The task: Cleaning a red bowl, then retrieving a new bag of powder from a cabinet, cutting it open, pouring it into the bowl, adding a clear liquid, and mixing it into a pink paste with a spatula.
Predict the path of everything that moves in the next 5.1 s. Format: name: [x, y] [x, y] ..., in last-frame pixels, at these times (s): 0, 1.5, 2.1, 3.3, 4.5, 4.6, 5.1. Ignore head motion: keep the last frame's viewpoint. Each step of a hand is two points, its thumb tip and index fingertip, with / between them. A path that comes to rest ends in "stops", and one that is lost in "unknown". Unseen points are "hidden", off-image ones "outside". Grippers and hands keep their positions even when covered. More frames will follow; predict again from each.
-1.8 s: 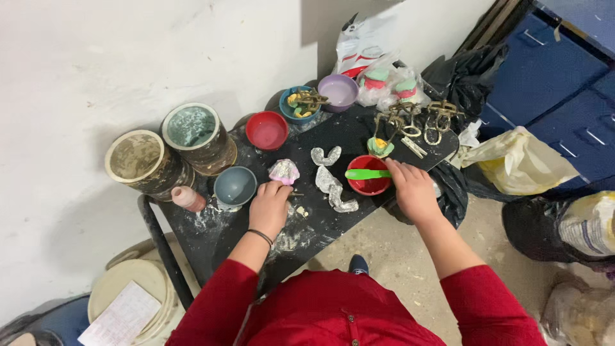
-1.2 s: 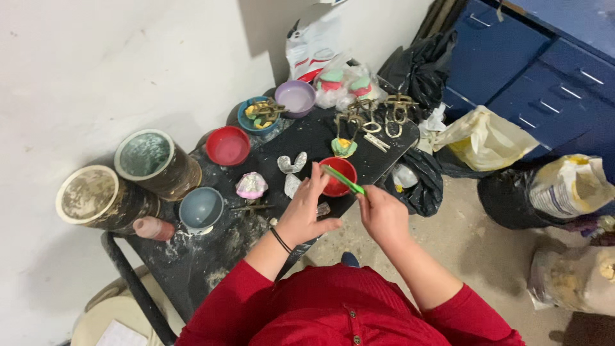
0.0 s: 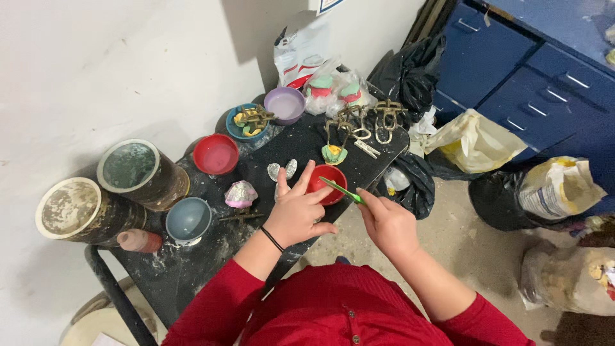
red mixing bowl: [327, 185] [332, 187] [331, 190] [311, 186] [337, 190] [334, 190] [340, 187]
green spatula: [343, 190] [349, 202] [346, 196] [341, 173] [341, 193] [331, 205] [338, 204]
left hand: [340, 238]/[321, 220] [338, 204]/[336, 162] [338, 204]/[336, 160] [278, 179]/[299, 164] [325, 180]/[339, 162] [324, 179]/[336, 162] [338, 180]/[341, 162]
right hand: [362, 211]/[361, 198] [379, 225]/[362, 209] [350, 201]/[354, 207] [342, 196]/[343, 188] [361, 214]/[357, 207] [359, 228]/[351, 218] [364, 231]/[352, 218]

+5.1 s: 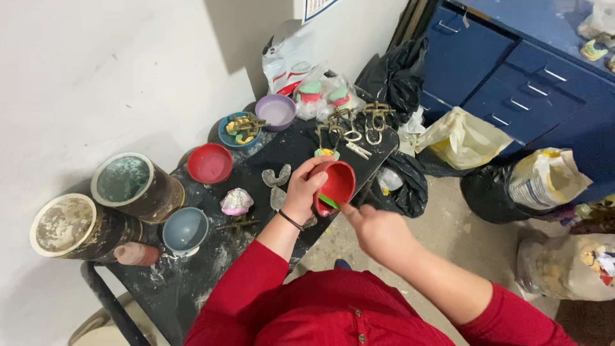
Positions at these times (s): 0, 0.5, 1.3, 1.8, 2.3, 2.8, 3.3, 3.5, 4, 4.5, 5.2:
red mixing bowl: [333, 186] [330, 183] [313, 189] [310, 201] [369, 176] [372, 197] [384, 188] [355, 186] [309, 182] [304, 181] [304, 181]
green spatula: [332, 203] [357, 173] [344, 200] [340, 205] [364, 211] [448, 158] [420, 161] [384, 170] [319, 163] [302, 177] [307, 177]
left hand: [331, 179]/[333, 161] [335, 184]/[332, 160] [291, 172]/[301, 167] [315, 199]/[312, 181] [358, 185]/[353, 157] [345, 190]/[351, 184] [368, 188]/[366, 182] [346, 192]/[336, 186] [305, 191]/[293, 181] [290, 197]/[283, 188] [306, 182]/[308, 177]
right hand: [359, 228]/[347, 215] [377, 195]/[368, 177] [366, 213]/[350, 203] [351, 233]/[349, 211] [387, 231]/[375, 230] [462, 163]/[459, 156] [430, 176]/[426, 176] [392, 182]/[386, 186] [338, 177]/[329, 160] [318, 186]/[311, 176] [319, 184]/[320, 173]

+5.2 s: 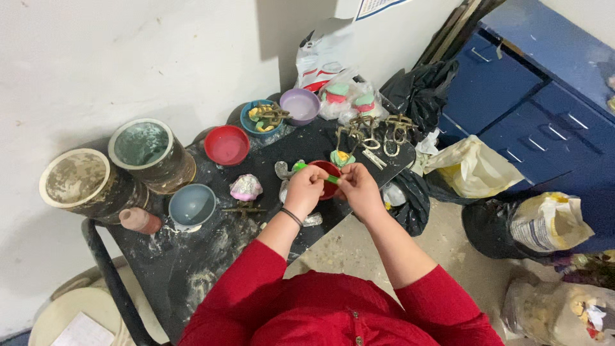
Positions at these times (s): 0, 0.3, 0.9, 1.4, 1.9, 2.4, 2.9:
left hand: [325, 181]/[328, 176] [330, 174]/[339, 173] [386, 240]/[389, 187] [413, 180]/[393, 169] [482, 207]/[491, 187] [465, 172]/[455, 180] [513, 126]/[504, 123]
right hand: [338, 185]/[340, 174] [326, 195]/[317, 170] [394, 151]/[381, 184] [477, 190]/[434, 159] [460, 200]/[464, 203] [490, 155]/[483, 151] [510, 127]/[509, 125]

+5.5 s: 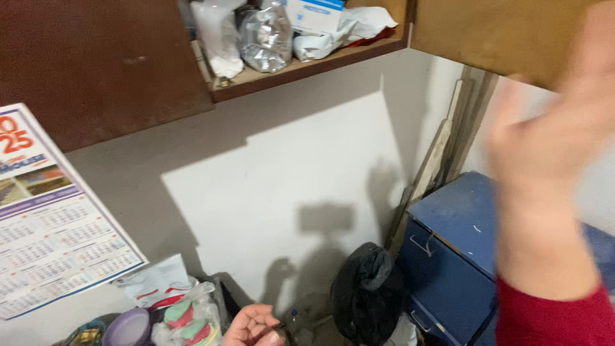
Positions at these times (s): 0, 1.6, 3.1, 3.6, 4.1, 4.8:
white and red powder bag: [348, 31] [421, 173] outside outside outside outside
brown wooden cabinet door: [509, 37] [579, 87] [292, 95] hidden hidden hidden
left hand: [277, 338]/[272, 315] [329, 80]/[314, 69] outside outside outside outside
right hand: [474, 94]/[530, 29] [441, 136]/[462, 115] [249, 114]/[244, 88] unknown

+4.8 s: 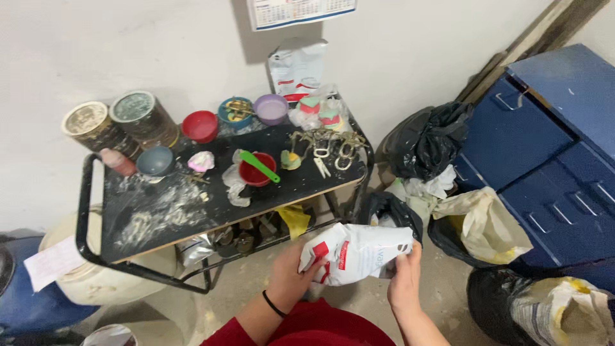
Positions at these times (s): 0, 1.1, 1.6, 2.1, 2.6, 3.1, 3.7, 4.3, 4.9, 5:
white and red powder bag: [357, 254] [77, 207] [106, 209] [116, 201] [111, 207] [117, 200] [107, 192] [118, 193] [126, 188] [127, 191]
left hand: [324, 265]/[312, 254] [115, 230]/[104, 212] [132, 204]/[132, 185] [135, 179]/[134, 180] [132, 181]/[130, 185] [124, 190]/[120, 188] [118, 187]/[112, 184] [131, 185]/[137, 182] [145, 178]/[146, 175] [143, 178]/[149, 173]
right hand: [400, 257]/[401, 243] [125, 188]/[135, 189] [165, 195]/[160, 181] [175, 184]/[179, 183] [162, 196]/[165, 185] [173, 192]/[179, 195] [166, 189]/[175, 193] [172, 189]/[170, 184] [183, 186]/[177, 181] [188, 189]/[182, 184]

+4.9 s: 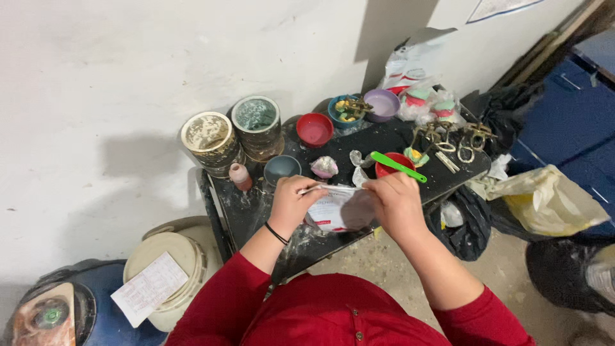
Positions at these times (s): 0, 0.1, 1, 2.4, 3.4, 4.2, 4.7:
white and red powder bag: [339, 207] [338, 209] [332, 209] [332, 212] [339, 249] hidden hidden
left hand: [328, 193]/[327, 188] [329, 193]/[333, 187] [317, 192]/[305, 199] [320, 196]/[304, 199] outside/[221, 338] outside outside
right hand: [371, 197]/[366, 193] [371, 200]/[366, 195] [342, 196]/[339, 191] [347, 195]/[343, 189] [246, 302]/[230, 292] outside outside

